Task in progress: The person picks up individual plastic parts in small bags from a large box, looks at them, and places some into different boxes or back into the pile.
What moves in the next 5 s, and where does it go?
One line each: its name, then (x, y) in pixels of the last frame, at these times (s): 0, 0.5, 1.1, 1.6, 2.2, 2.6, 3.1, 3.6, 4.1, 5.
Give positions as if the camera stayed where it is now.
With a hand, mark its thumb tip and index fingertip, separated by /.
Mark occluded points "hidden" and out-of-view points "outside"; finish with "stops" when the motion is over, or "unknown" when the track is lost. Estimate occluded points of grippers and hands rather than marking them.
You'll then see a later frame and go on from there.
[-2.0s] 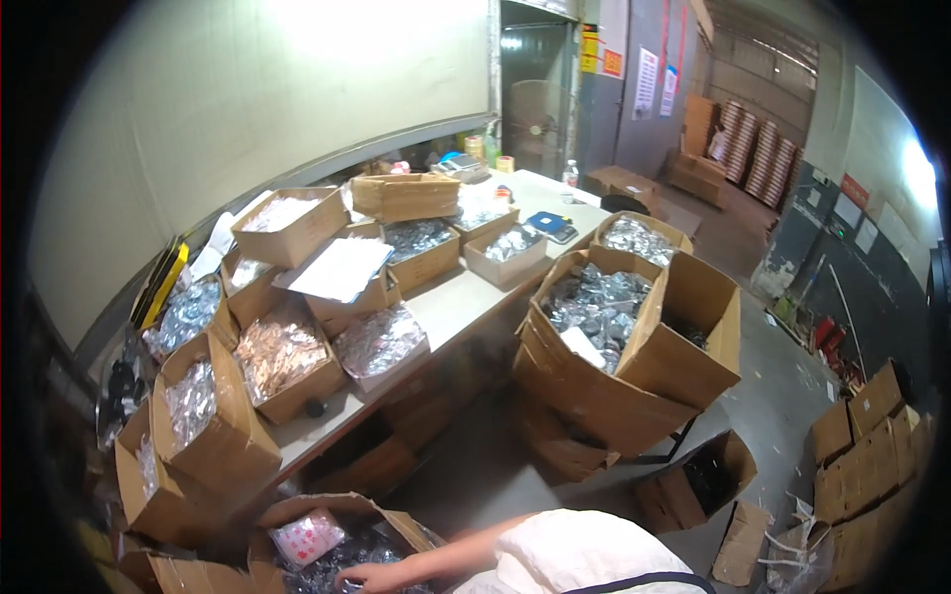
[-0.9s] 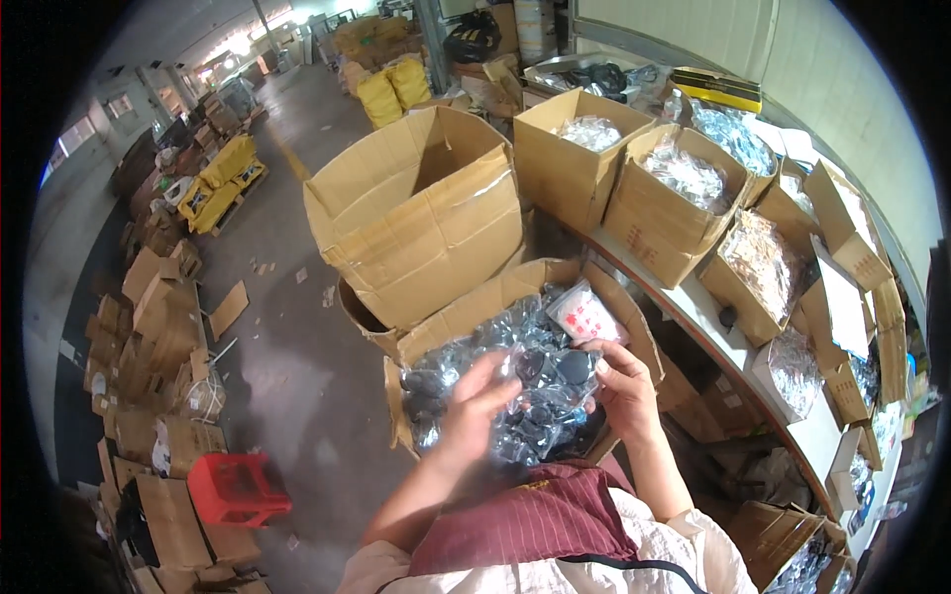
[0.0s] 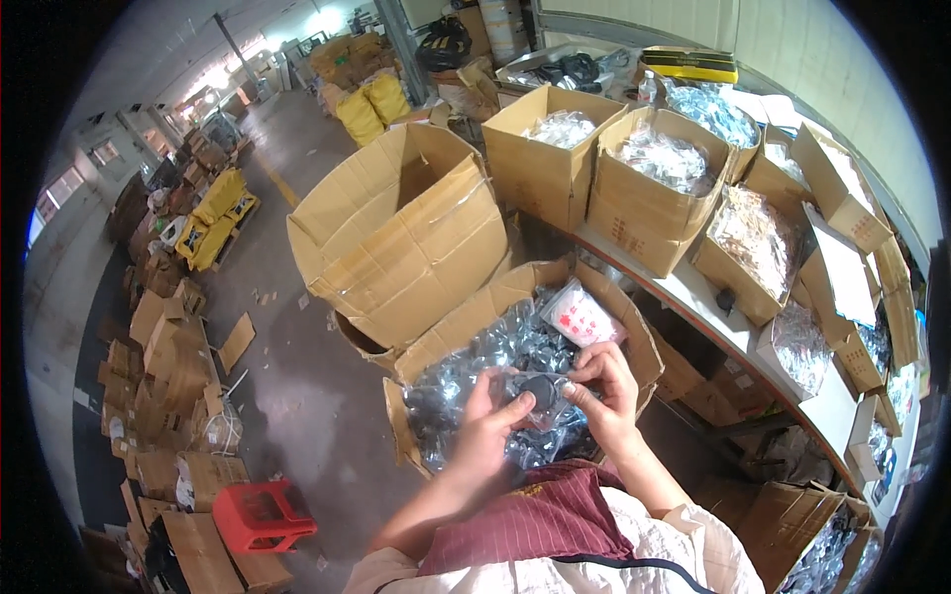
small clear bag of black plastic parts: (535, 394) (529, 393) (512, 377) (378, 208) hidden hidden hidden hidden hidden hidden
small clear bag of black plastic parts: hidden hidden hidden hidden (520, 364) (520, 385) (506, 378) (357, 227) hidden hidden
small clear bag of black plastic parts: hidden hidden hidden hidden hidden hidden hidden hidden (533, 416) (502, 382)
left hand: (530, 398)/(521, 372) (531, 407)/(502, 373) (499, 390)/(484, 356) (464, 324)/(490, 313) (493, 397)/(487, 370) (499, 395)/(502, 358) (482, 368)/(490, 343) (463, 338)/(483, 326) (474, 400)/(481, 399) (485, 395)/(482, 362)
right hand: (568, 389)/(578, 382) (567, 407)/(571, 373) (562, 366)/(550, 354) (554, 435)/(560, 399) (544, 396)/(540, 373) (553, 419)/(549, 363) (557, 397)/(549, 362) (541, 444)/(544, 416) (548, 426)/(551, 402) (564, 386)/(556, 343)

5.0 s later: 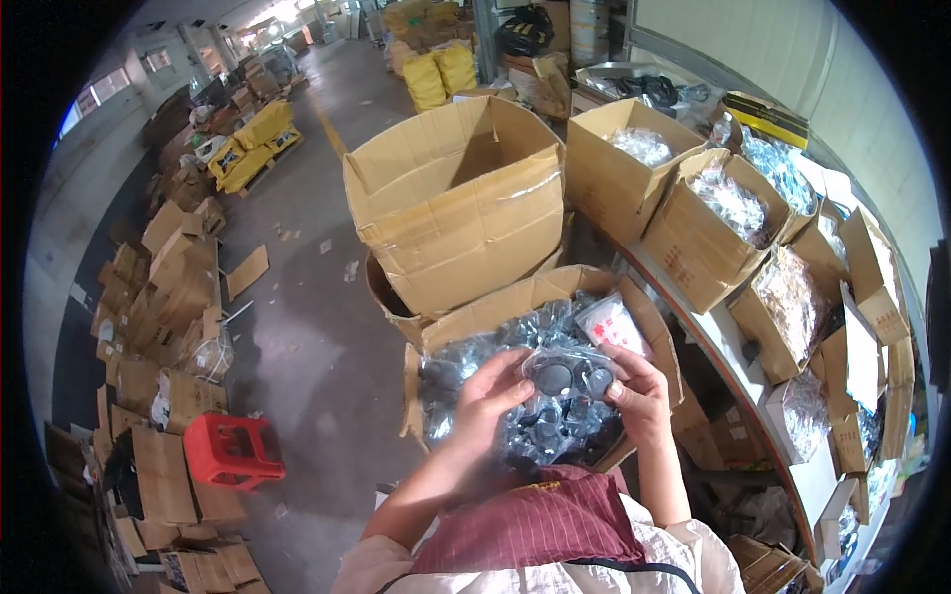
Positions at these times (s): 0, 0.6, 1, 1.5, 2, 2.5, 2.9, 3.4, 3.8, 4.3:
small clear bag of black plastic parts: (571, 376) (569, 371) (570, 349) (394, 193) hidden hidden hidden hidden hidden hidden
small clear bag of black plastic parts: hidden hidden hidden hidden (559, 391) (560, 392) (551, 396) (545, 399) (545, 371) (543, 376)
left hand: (531, 384)/(532, 351) (529, 370)/(544, 368) (515, 347)/(536, 347) (491, 316)/(514, 304) (482, 395)/(488, 384) (553, 396)/(560, 378) (537, 383)/(545, 371) (523, 378)/(543, 374) (527, 372)/(542, 361) (545, 392)/(545, 369)
right hand: (608, 393)/(606, 349) (610, 378)/(606, 361) (615, 349)/(604, 347) (519, 454)/(521, 430) (582, 421)/(557, 368) (598, 430)/(567, 349) (576, 395)/(570, 365) (582, 418)/(574, 376) (568, 405)/(576, 357) (586, 389)/(590, 377)

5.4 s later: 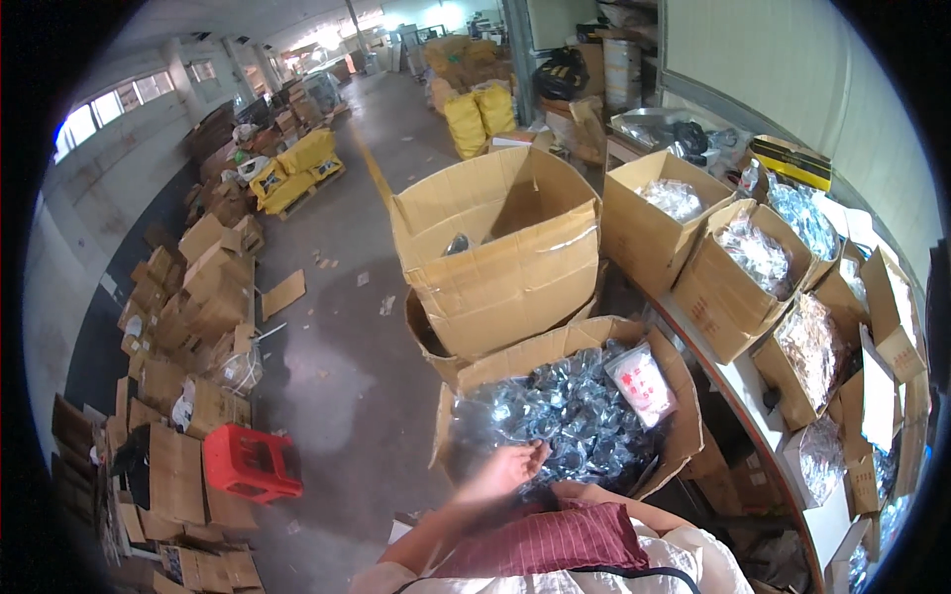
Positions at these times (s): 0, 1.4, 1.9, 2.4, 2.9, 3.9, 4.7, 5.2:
small clear bag of black plastic parts: hidden (579, 426) (576, 428) (571, 422) (520, 227) hidden hidden hidden
small clear bag of black plastic parts: hidden hidden hidden hidden hidden (584, 435) (580, 414) (579, 414)
left hand: (530, 449)/(543, 443) (558, 425)/(554, 395) (543, 416)/(548, 402) (563, 439)/(554, 397) (494, 257)/(519, 249) (528, 430)/(534, 422) (548, 413)/(563, 405) (545, 410)/(568, 414)
right hand: (554, 505)/(553, 495) (599, 453)/(612, 402) (609, 444)/(613, 416) (611, 437)/(616, 416) (594, 403)/(594, 389) (597, 443)/(586, 416) (607, 453)/(614, 380) (599, 438)/(604, 389)

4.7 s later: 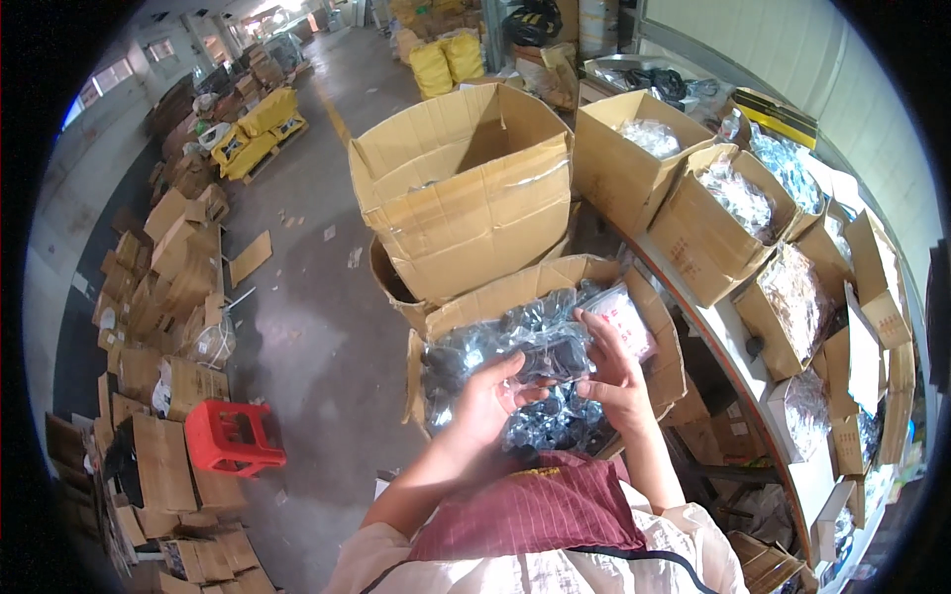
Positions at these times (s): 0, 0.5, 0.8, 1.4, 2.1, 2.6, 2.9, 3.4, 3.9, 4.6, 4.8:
small clear bag of black plastic parts: (551, 356) (550, 357) (540, 328) hidden hidden hidden hidden hidden hidden hidden hidden
small clear bag of black plastic parts: hidden hidden hidden hidden (551, 377) (555, 359) (568, 362) (573, 363) (522, 274) hidden hidden
small clear bag of black plastic parts: hidden hidden hidden hidden hidden hidden hidden hidden hidden (567, 410) (554, 389)
left hand: (517, 358)/(533, 348) (514, 354)/(539, 357) (503, 323)/(529, 325) (520, 353)/(537, 350) (502, 365)/(504, 351) (532, 359)/(538, 331) (550, 379)/(542, 333) (559, 381)/(554, 341) (504, 274)/(519, 266) (526, 367)/(538, 365) (508, 367)/(516, 361)
right hand: (584, 398)/(587, 319) (574, 383)/(576, 329) (575, 362)/(572, 326) (550, 445)/(548, 431) (567, 401)/(571, 363) (589, 395)/(591, 344) (602, 387)/(587, 346) (612, 374)/(578, 351) (585, 341)/(573, 330) (584, 425)/(580, 393) (575, 403)/(574, 374)

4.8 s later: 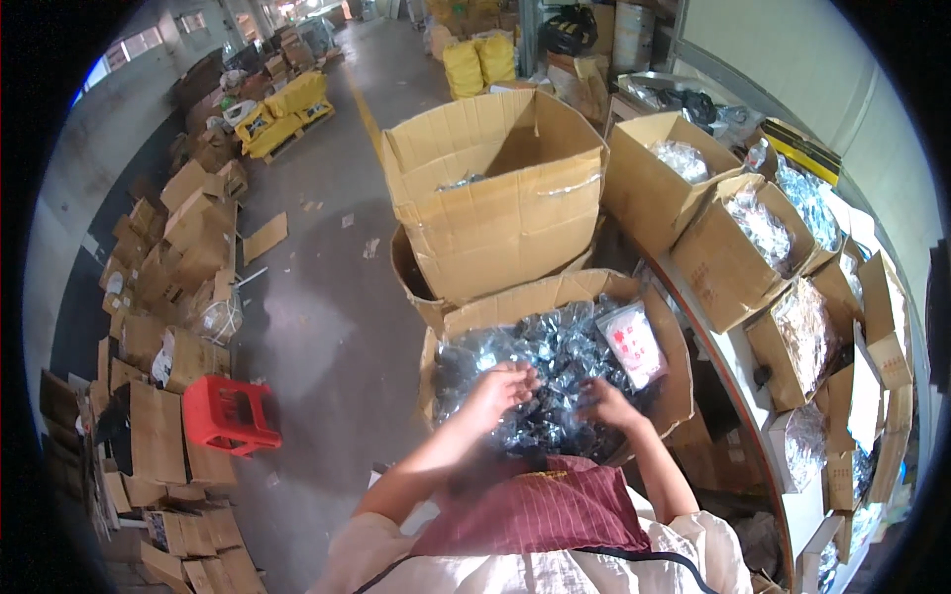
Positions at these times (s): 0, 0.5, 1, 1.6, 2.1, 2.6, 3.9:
small clear bag of black plastic parts: (569, 401) (594, 382) (597, 380) (466, 167) hidden hidden hidden
small clear bag of black plastic parts: hidden hidden hidden hidden hidden (564, 408) (580, 390)
left hand: (526, 374)/(534, 369) (572, 382)/(580, 361) (572, 401)/(576, 363) (547, 308)/(568, 301) (493, 385)/(502, 382) (524, 402)/(532, 397) (558, 398)/(561, 370)
right hand: (585, 416)/(587, 388) (625, 410)/(621, 361) (620, 401)/(631, 351) (564, 428)/(568, 404) (586, 415)/(582, 404) (583, 414)/(594, 405) (601, 400)/(608, 367)

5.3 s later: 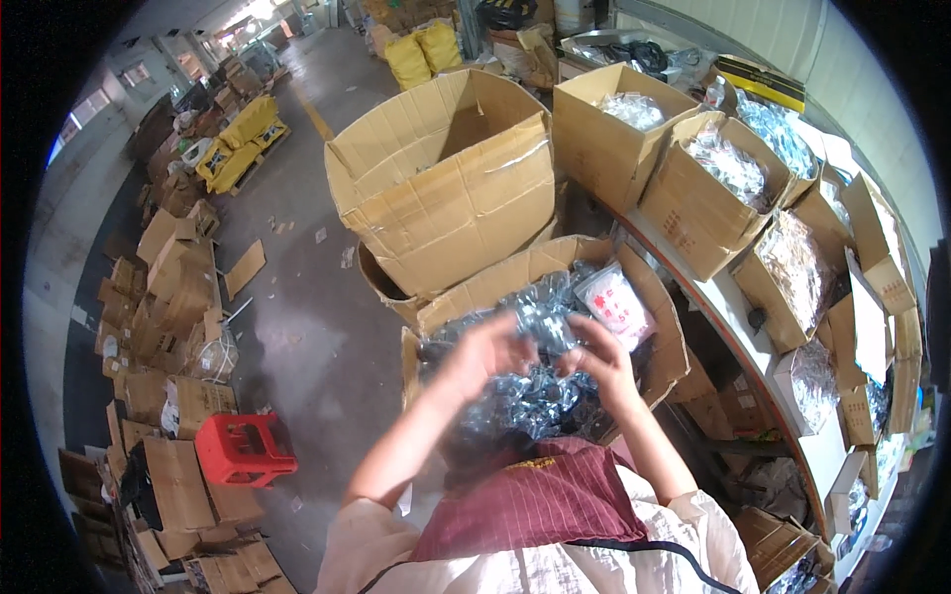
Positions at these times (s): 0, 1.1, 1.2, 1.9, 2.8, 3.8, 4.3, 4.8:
left hand: (507, 320)/(532, 321) (518, 369)/(527, 353) (521, 369)/(528, 350) (511, 374)/(522, 354) (525, 379)/(523, 349) (504, 340)/(518, 332) (468, 387)/(478, 383) (504, 387)/(514, 383)
right hand: (575, 354)/(569, 324) (566, 359)/(569, 350) (568, 360)/(570, 349) (576, 366)/(562, 341) (571, 361)/(551, 358) (558, 372)/(563, 344) (573, 363)/(575, 359) (580, 374)/(585, 368)

